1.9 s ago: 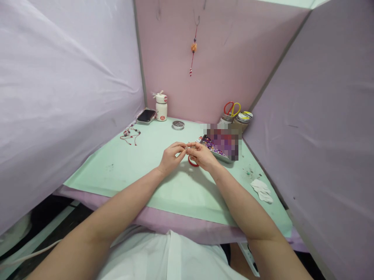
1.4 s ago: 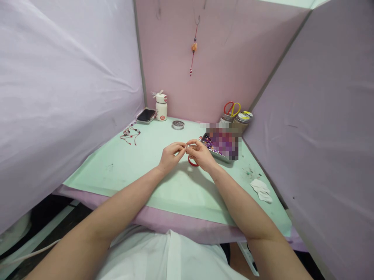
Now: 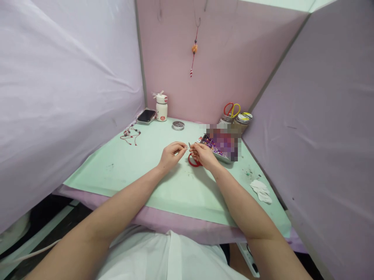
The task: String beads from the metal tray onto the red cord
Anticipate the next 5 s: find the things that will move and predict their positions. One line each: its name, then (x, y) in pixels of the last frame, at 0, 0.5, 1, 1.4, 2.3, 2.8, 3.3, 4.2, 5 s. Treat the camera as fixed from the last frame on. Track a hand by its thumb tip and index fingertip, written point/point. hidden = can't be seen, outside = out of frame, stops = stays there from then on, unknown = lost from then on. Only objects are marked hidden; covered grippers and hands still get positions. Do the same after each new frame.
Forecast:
left hand: (187, 149)/(186, 154) (187, 149)/(186, 154) (186, 151)/(185, 156) (186, 152)/(186, 156) (183, 146)/(182, 147) (183, 147)/(181, 146) (180, 150)/(182, 151) stops
right hand: (192, 142)/(191, 147) (191, 143)/(193, 145) (189, 149)/(189, 147) (187, 154)/(187, 154) stops

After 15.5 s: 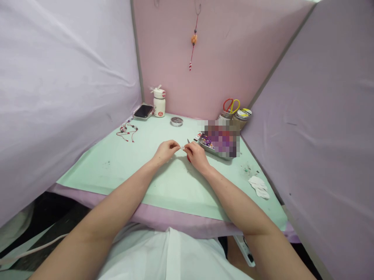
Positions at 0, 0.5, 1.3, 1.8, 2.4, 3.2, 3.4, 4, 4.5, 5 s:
left hand: (180, 148)/(180, 149) (184, 147)/(182, 148) (183, 147)/(181, 147) (183, 147)/(181, 147) (184, 149)/(182, 149) (187, 154)/(185, 152) (187, 152)/(185, 152) (188, 154)/(185, 154) (184, 146)/(181, 147) (182, 146)/(181, 147)
right hand: (184, 148)/(184, 151) (184, 148)/(184, 150) (183, 149)/(183, 151) (182, 148)/(183, 150) (185, 148)/(185, 150) (191, 144)/(190, 146) (189, 144)/(189, 146) (188, 143)/(188, 145) (190, 142)/(190, 143) (187, 144)/(187, 145)

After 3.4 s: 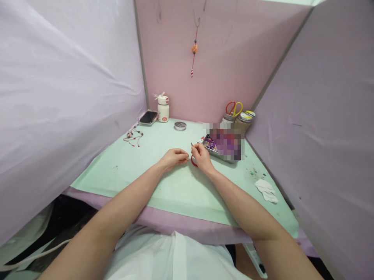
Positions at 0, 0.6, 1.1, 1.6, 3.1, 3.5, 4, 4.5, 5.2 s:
left hand: (191, 156)/(188, 156) (192, 158)/(189, 157) (188, 150)/(185, 150) (186, 150)/(185, 150) (186, 147)/(185, 148) (188, 149)/(185, 147) (187, 151)/(185, 147) (186, 151)/(186, 150) (182, 150)/(183, 150)
right hand: (192, 147)/(193, 150) (192, 147)/(192, 149) (194, 145)/(194, 146) (191, 148)/(191, 149) (191, 150)/(189, 151) (191, 150)/(190, 152) (188, 150)/(191, 148) (187, 151)/(189, 151) (185, 155)/(186, 154)

